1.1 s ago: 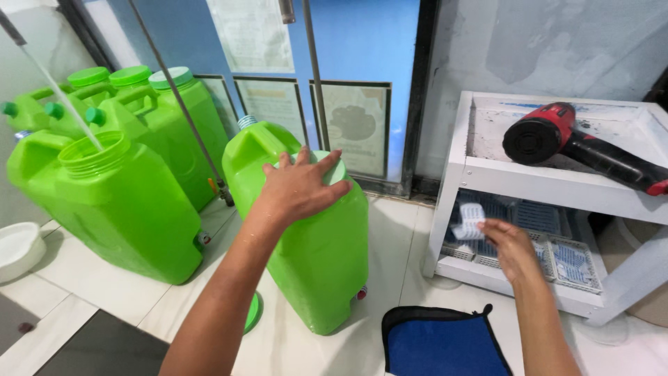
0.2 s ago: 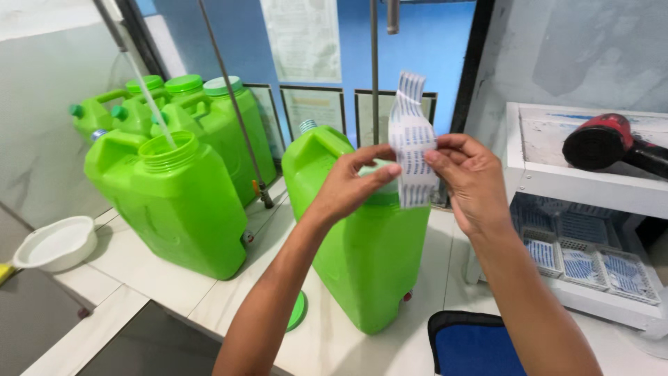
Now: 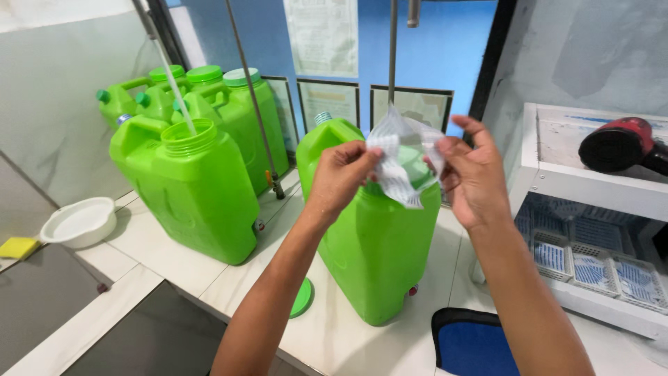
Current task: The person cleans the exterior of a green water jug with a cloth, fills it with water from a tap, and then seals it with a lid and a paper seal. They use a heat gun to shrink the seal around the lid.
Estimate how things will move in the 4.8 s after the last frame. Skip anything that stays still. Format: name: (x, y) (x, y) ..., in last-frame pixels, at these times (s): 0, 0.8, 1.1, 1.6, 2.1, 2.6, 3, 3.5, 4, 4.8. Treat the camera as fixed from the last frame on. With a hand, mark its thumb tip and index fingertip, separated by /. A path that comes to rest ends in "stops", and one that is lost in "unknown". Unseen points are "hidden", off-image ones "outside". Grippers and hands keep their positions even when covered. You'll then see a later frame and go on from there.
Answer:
white printed shrink seal: (405, 159) (395, 182) (394, 179) (393, 181) (393, 179) (393, 181) (406, 180) (392, 187) stops
red and black heat gun: (628, 146) (628, 146) (628, 146) (628, 146) (628, 146) (628, 146) (628, 146) (628, 146) (618, 149) (623, 189)
left hand: (379, 152)/(382, 162) (354, 169)/(345, 151) (353, 181)/(363, 169) (351, 179)/(367, 156) (351, 170)/(358, 154) (358, 168)/(351, 140) (398, 180)/(401, 161) (409, 157)/(399, 141) (423, 149)/(414, 144) (415, 155)/(405, 143)
right hand: (444, 145)/(450, 127) (429, 149)/(440, 149) (427, 168)/(430, 159) (431, 158)/(422, 151) (427, 152)/(403, 140) (420, 134)/(415, 117) (444, 133)/(435, 120) (463, 138)/(440, 130) (586, 145)/(621, 112) (593, 244)/(575, 223)

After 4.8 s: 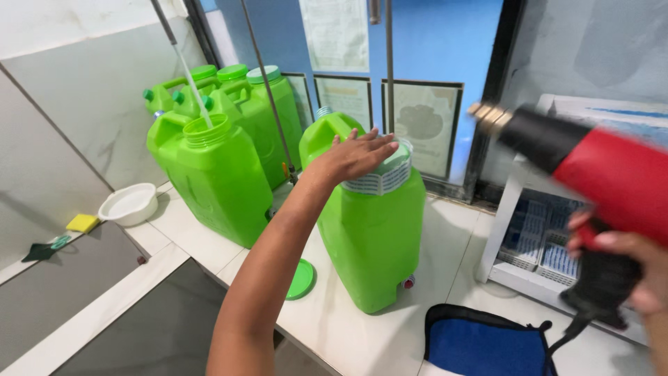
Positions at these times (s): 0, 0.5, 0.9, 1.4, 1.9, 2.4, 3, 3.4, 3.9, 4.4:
red and black heat gun: (611, 183) (573, 224) (576, 227) (554, 275) (468, 225) (483, 144) (572, 194) (532, 230) outside (420, 371)
left hand: (395, 145)/(392, 134) (392, 145)/(390, 133) (333, 124)/(332, 113) (333, 189)/(340, 165) (327, 190)/(337, 166) (329, 164)/(341, 142) (343, 133)/(368, 131) (295, 178)/(286, 165) (293, 174)/(284, 164) (303, 185)/(299, 174)
right hand: (583, 241)/(570, 219) (553, 258)/(530, 239) (552, 263)/(529, 242) (526, 321)/(520, 288) (457, 274)/(463, 262) (487, 205)/(494, 205) (564, 236)/(547, 231) (494, 246)/(488, 246) (452, 216)/(461, 219) (432, 275)/(446, 273)

